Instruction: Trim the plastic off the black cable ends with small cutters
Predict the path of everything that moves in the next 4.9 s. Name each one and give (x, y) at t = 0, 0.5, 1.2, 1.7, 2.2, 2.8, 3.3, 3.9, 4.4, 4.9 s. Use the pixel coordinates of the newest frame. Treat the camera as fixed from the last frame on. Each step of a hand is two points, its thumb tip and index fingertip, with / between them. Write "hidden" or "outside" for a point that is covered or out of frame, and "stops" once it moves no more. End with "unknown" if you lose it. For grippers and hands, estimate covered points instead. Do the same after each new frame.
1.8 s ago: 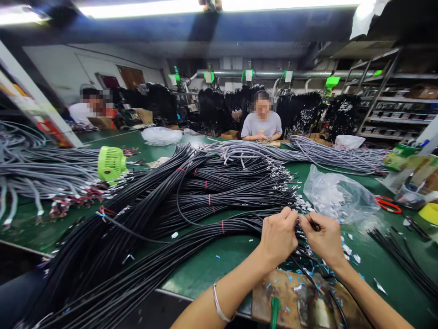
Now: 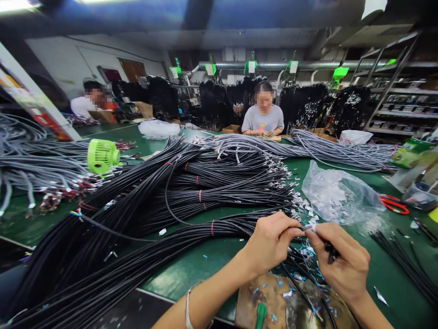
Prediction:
small dark cutters: (331, 252) (333, 249) (325, 234) (329, 244) (329, 244) (331, 247) (326, 233) (360, 221) (334, 227) (331, 230)
black cable: (301, 231) (297, 228) (301, 228) (295, 226) (293, 223) (289, 225) (292, 230) stops
left hand: (300, 228)/(303, 231) (302, 230)/(300, 233) (288, 226)/(305, 224) (293, 225)/(299, 220) (294, 224)/(296, 220) (296, 222)/(297, 238) (301, 233)/(302, 236) (296, 225)/(296, 246) (302, 230)/(302, 246) (300, 228)/(298, 246)
right hand: (309, 234)/(309, 237) (310, 234)/(308, 234) (311, 232)/(305, 219) (308, 232)/(300, 225) (308, 232)/(301, 225) (312, 233)/(308, 227) (303, 232)/(305, 237) (332, 216)/(335, 222) (306, 227)/(311, 242) (313, 223)/(320, 235)

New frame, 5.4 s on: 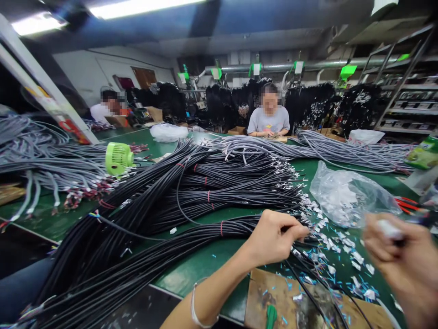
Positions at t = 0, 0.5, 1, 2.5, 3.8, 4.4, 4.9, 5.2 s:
small dark cutters: (411, 228) (358, 250) (346, 247) (364, 251) (360, 260) (368, 256) (357, 255) (363, 251)
black cable: (297, 231) (302, 231) (306, 235) (304, 233) (305, 235) (305, 230) (305, 233) (306, 235)
left hand: (307, 230)/(308, 247) (312, 230)/(311, 240) (316, 237)/(312, 239) (311, 226)/(309, 249) (313, 230)/(310, 252) (312, 230)/(311, 235) (312, 230)/(310, 243) (314, 228)/(305, 253)
right hand: (363, 216)/(374, 240) (324, 236)/(325, 241) (321, 240)/(323, 241) (325, 239)/(326, 232) (324, 237)/(333, 224) (332, 237)/(336, 221) (321, 237)/(325, 224) (325, 232)/(323, 222)

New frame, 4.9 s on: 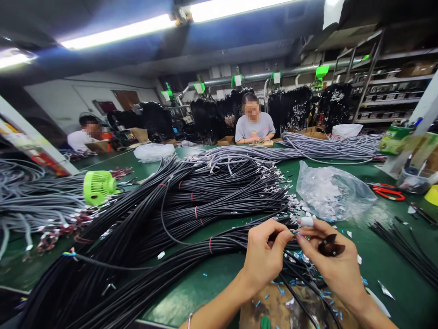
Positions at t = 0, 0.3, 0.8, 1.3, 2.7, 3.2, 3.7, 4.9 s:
small dark cutters: (330, 247) (334, 242) (333, 234) (326, 245) (325, 248) (324, 251) (327, 237) (323, 261)
left hand: (289, 230)/(289, 243) (289, 228)/(284, 254) (292, 230)/(289, 240) (281, 227)/(290, 229) (282, 232)/(286, 227) (281, 227)/(284, 249) (292, 240)/(292, 246) (288, 234)/(285, 256)
right hand: (298, 236)/(300, 222) (301, 230)/(299, 220) (300, 231)/(298, 221) (306, 234)/(303, 219) (301, 235)/(294, 228) (300, 238)/(295, 232) (301, 234)/(300, 235) (310, 246)/(297, 245)

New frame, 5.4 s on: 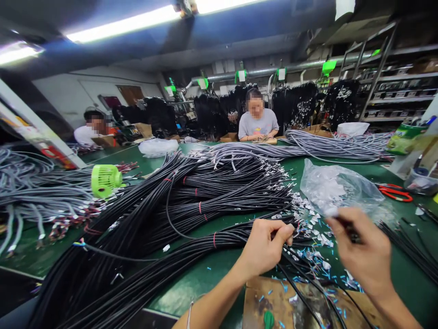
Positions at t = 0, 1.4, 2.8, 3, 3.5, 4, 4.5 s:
small dark cutters: (352, 233) (328, 237) (330, 234) (333, 250) (325, 266) (353, 223) (338, 232)
black cable: (285, 233) (288, 234) (292, 239) (291, 238) (288, 237) (283, 232) (278, 226)
left hand: (292, 224)/(289, 250) (296, 231)/(289, 256) (296, 236)/(294, 243) (300, 237)/(298, 254) (297, 233)/(283, 258) (293, 228)/(295, 241) (286, 225)/(287, 233)
right hand: (329, 219)/(329, 217) (306, 230)/(306, 240) (306, 232)/(308, 239) (310, 240)/(312, 248) (315, 246)/(299, 242) (331, 212)/(331, 198) (305, 222)/(299, 215)

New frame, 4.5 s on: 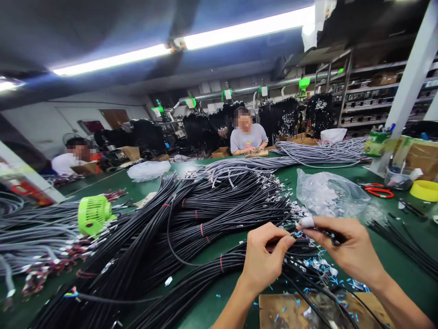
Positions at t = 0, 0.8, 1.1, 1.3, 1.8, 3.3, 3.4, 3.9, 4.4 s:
small dark cutters: (335, 237) (343, 253) (331, 251) (331, 250) (325, 265) (329, 265) (325, 267) (334, 240) (329, 255)
black cable: (283, 239) (292, 239) (289, 239) (288, 239) (291, 241) (294, 242) (289, 239) stops
left hand: (290, 236)/(293, 244) (291, 234)/(296, 251) (292, 234)/(296, 249) (293, 234)/(296, 247) (294, 239)/(294, 246) (298, 244)/(298, 253) (291, 236)/(290, 248) (298, 236)/(297, 240) (296, 239)/(296, 246)
right hand: (307, 231)/(300, 225) (315, 240)/(311, 232) (309, 241)/(309, 225) (308, 242)/(308, 226) (316, 248)/(309, 239) (312, 246)/(304, 232) (311, 252)/(298, 238) (308, 234)/(302, 219) (313, 244)/(304, 224)

